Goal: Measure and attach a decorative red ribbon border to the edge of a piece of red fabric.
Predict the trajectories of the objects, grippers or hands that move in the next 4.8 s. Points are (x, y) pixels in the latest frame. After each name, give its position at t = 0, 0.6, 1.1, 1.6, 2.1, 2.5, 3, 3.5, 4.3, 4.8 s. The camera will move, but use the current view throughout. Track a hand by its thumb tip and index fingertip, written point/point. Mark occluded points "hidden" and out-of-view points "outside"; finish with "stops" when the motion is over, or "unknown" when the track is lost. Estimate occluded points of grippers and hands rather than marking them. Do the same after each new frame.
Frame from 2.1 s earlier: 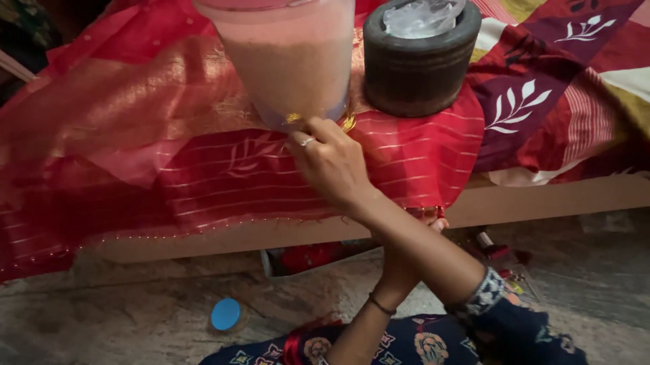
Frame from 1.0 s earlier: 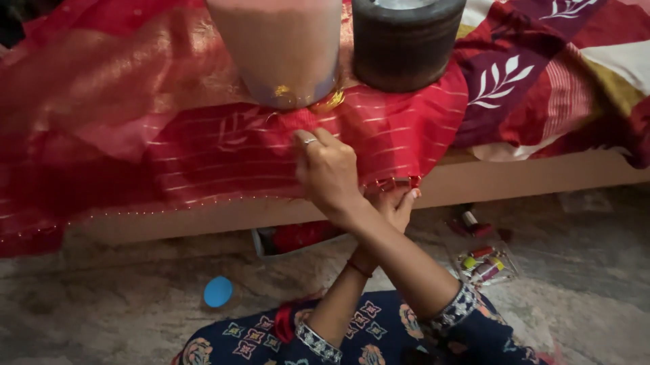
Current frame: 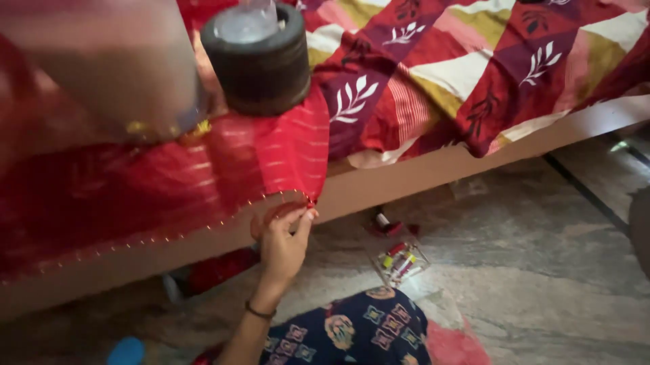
red fabric with gold stripes: (152, 177) (156, 173) (142, 174) (146, 185) (159, 176) (155, 190) (158, 189) (150, 195) (165, 192) (153, 194)
thin gold thread piece: hidden hidden hidden hidden (319, 207) (329, 213) (324, 210) (320, 208) (323, 214) (325, 218)
left hand: (311, 212)/(313, 212) (311, 206)/(311, 204) (311, 207)/(313, 207) (315, 213)/(317, 210) (318, 207)/(321, 207) (323, 215)/(332, 213) (325, 221)/(326, 215) (320, 223)/(320, 220) (327, 226)/(327, 221) (322, 224)/(330, 222)
right hand: (473, 329)/(474, 334) (430, 337)/(434, 339) (418, 325)/(410, 346) (483, 349)/(467, 342) unknown

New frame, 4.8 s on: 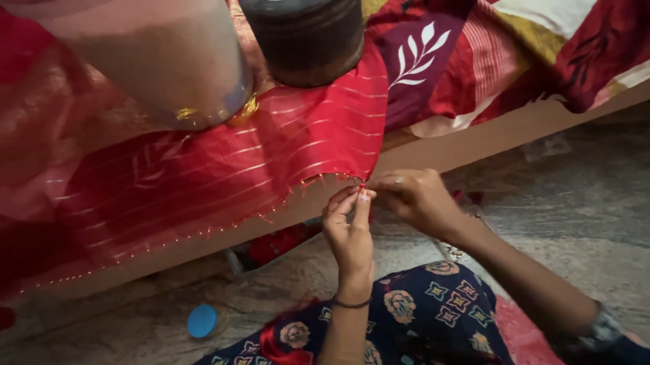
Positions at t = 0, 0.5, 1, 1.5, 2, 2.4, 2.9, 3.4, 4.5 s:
red fabric with gold stripes: (193, 167) (199, 164) (200, 170) (198, 164) (202, 165) (207, 163) (203, 160) (205, 163) (199, 166)
short red thread tuft with needle: hidden hidden (372, 213) (375, 209) hidden hidden hidden hidden (386, 200)
thin gold thread piece: (367, 188) (371, 190) (375, 192) (377, 185) (382, 186) (391, 172) (384, 180) (387, 182) (380, 178)
left hand: (364, 194)/(372, 191) (369, 195)/(368, 189) (370, 194)/(375, 193) (370, 190)/(367, 189) (379, 188)/(376, 186) (389, 201)/(379, 187) (377, 182)/(378, 176) (385, 189)/(380, 186) (378, 185)/(376, 180)
right hand: (383, 196)/(375, 185) (357, 181)/(354, 170) (385, 200)/(380, 191) (395, 190)/(389, 182) (391, 186)/(383, 181) (390, 182)/(387, 179) (393, 187)/(393, 186) (392, 187)/(388, 177) (391, 183)/(390, 173)

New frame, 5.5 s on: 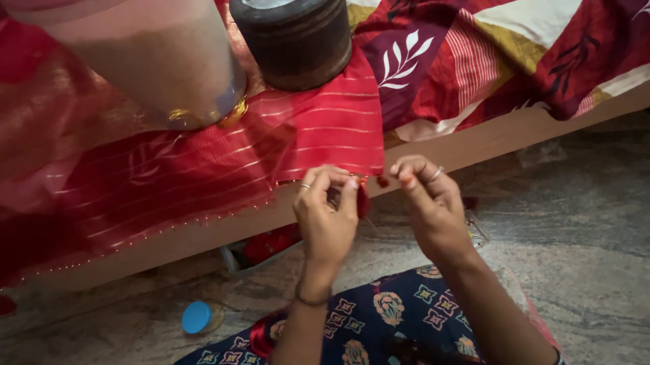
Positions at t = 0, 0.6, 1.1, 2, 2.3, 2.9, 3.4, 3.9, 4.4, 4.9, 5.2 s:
red fabric with gold stripes: (193, 164) (188, 165) (192, 169) (187, 168) (186, 163) (176, 177) (175, 182) (180, 179) (192, 176) (203, 183) (197, 185)
large black-handled scissors: hidden hidden hidden hidden outside (428, 305) (409, 266) (420, 267) (452, 255) (468, 244) (476, 235)
short red thread tuft with needle: (363, 203) (371, 202) (377, 214) (363, 200) (359, 196) (343, 196) (351, 187) (357, 179) (363, 204) (371, 210) (373, 206)
thin gold thread piece: (368, 178) (369, 182) (371, 184) hidden hidden (336, 193) (336, 197) hidden hidden hidden hidden
left hand: (356, 181)/(355, 183) (357, 185)/(356, 187) (359, 183)/(378, 202) (359, 190)/(347, 180) (347, 181)/(342, 183) (330, 200)/(335, 202) (328, 202)/(333, 204) (334, 191)/(334, 187) (361, 187)/(362, 177) (365, 189)/(375, 187) (369, 190)/(378, 188)
right hand: (397, 178)/(395, 179) (379, 190)/(378, 186) (389, 173)/(386, 173) outside outside outside/(453, 353) (439, 313)/(443, 321) (447, 312)/(452, 320) (487, 302)/(493, 311) (490, 301)/(523, 298) (496, 293)/(528, 289)

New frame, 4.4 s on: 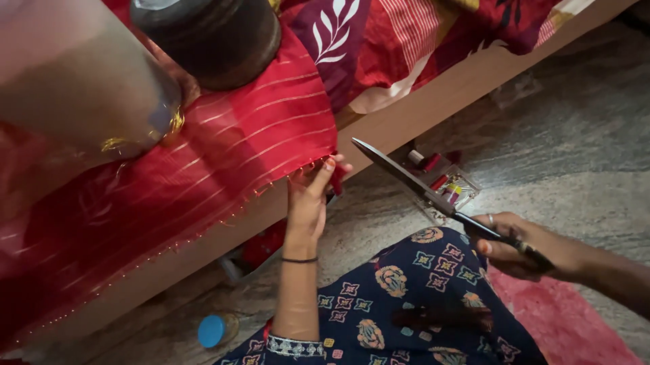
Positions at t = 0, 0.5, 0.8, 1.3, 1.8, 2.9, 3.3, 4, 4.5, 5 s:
red fabric with gold stripes: (152, 193) (165, 197) (160, 201) (160, 199) (154, 196) (137, 188) stops
large black-handled scissors: (445, 207) (459, 192) (464, 182) (427, 176) (414, 174) (485, 294) outside stops
long red silk thread bundle with needle: (269, 330) (269, 330) (269, 330) (269, 330) (269, 330) (269, 330) (269, 330) (269, 330) (271, 347) (287, 358)
short red thread tuft with needle: (337, 178) (347, 182) (349, 178) (335, 191) (336, 193) (336, 214) (349, 225) (504, 263) stops
left hand: (329, 162)/(329, 151) (334, 162)/(345, 158) (339, 162)/(349, 158) (332, 186)/(345, 181) (333, 184)/(344, 182) (324, 199)/(335, 197) (338, 214)/(348, 210) (269, 214)/(271, 208) (243, 286)/(238, 268) (278, 312)/(283, 295)
right hand: (477, 243)/(487, 250) (480, 241)/(513, 230) (484, 232)/(515, 220) (458, 234)/(465, 197) (434, 231)/(454, 189) (494, 323)/(508, 309) (423, 319)/(410, 294) (529, 288)/(546, 285) (331, 354)/(325, 350) outside/(334, 364)

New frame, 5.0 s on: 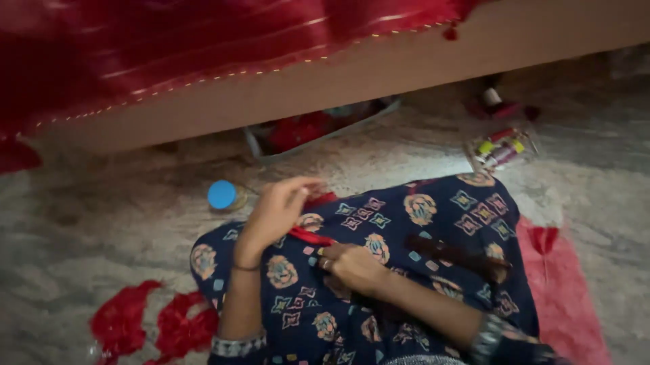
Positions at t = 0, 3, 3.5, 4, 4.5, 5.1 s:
dark brown comb: (457, 258) hidden (536, 173) (517, 179) (509, 181) (454, 187)
long red silk thread bundle with needle: (307, 235) (354, 220) (418, 201) (424, 189) (427, 183) (434, 182)
left hand: (311, 193)/(319, 182) (342, 208)/(345, 211) (342, 210)/(344, 210) (344, 211)/(342, 218) stops

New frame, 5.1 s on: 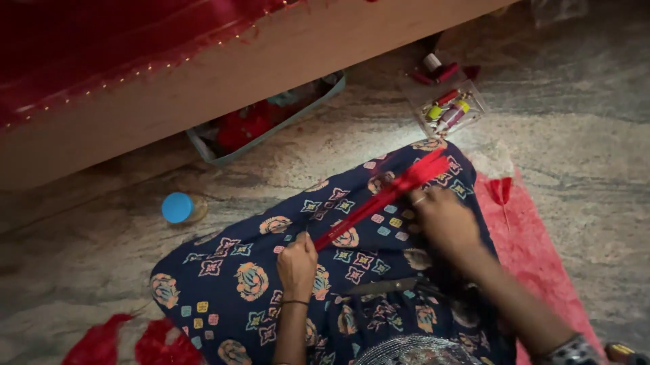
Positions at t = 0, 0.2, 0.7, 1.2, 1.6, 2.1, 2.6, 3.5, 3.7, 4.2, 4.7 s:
red fabric with gold stripes: (102, 39) (102, 39) (102, 39) (102, 39) (102, 39) (102, 39) outside outside outside outside outside
dark brown comb: (406, 193) (456, 174) (476, 165) hidden hidden hidden hidden hidden hidden hidden hidden
long red silk thread bundle with needle: (381, 201) (384, 205) (382, 201) (371, 210) (379, 211) (371, 200) (369, 183) (399, 142) (399, 144) stops
left hand: (306, 234)/(305, 241) (308, 234)/(307, 241) (308, 235)/(308, 241) (292, 240)/(290, 242) (327, 205)/(327, 197) (349, 89)/(331, 73) (337, 62)/(335, 55) (329, 70)/(331, 63) (328, 69)/(331, 62) (328, 67)/(326, 60) (335, 61)/(331, 54)
right hand: (421, 209)/(413, 195) (459, 187)/(463, 182) (472, 185)/(473, 177) outside (424, 256)/(431, 251) (397, 120)/(389, 120) (373, 104)/(369, 94) (352, 57)/(346, 47) stops

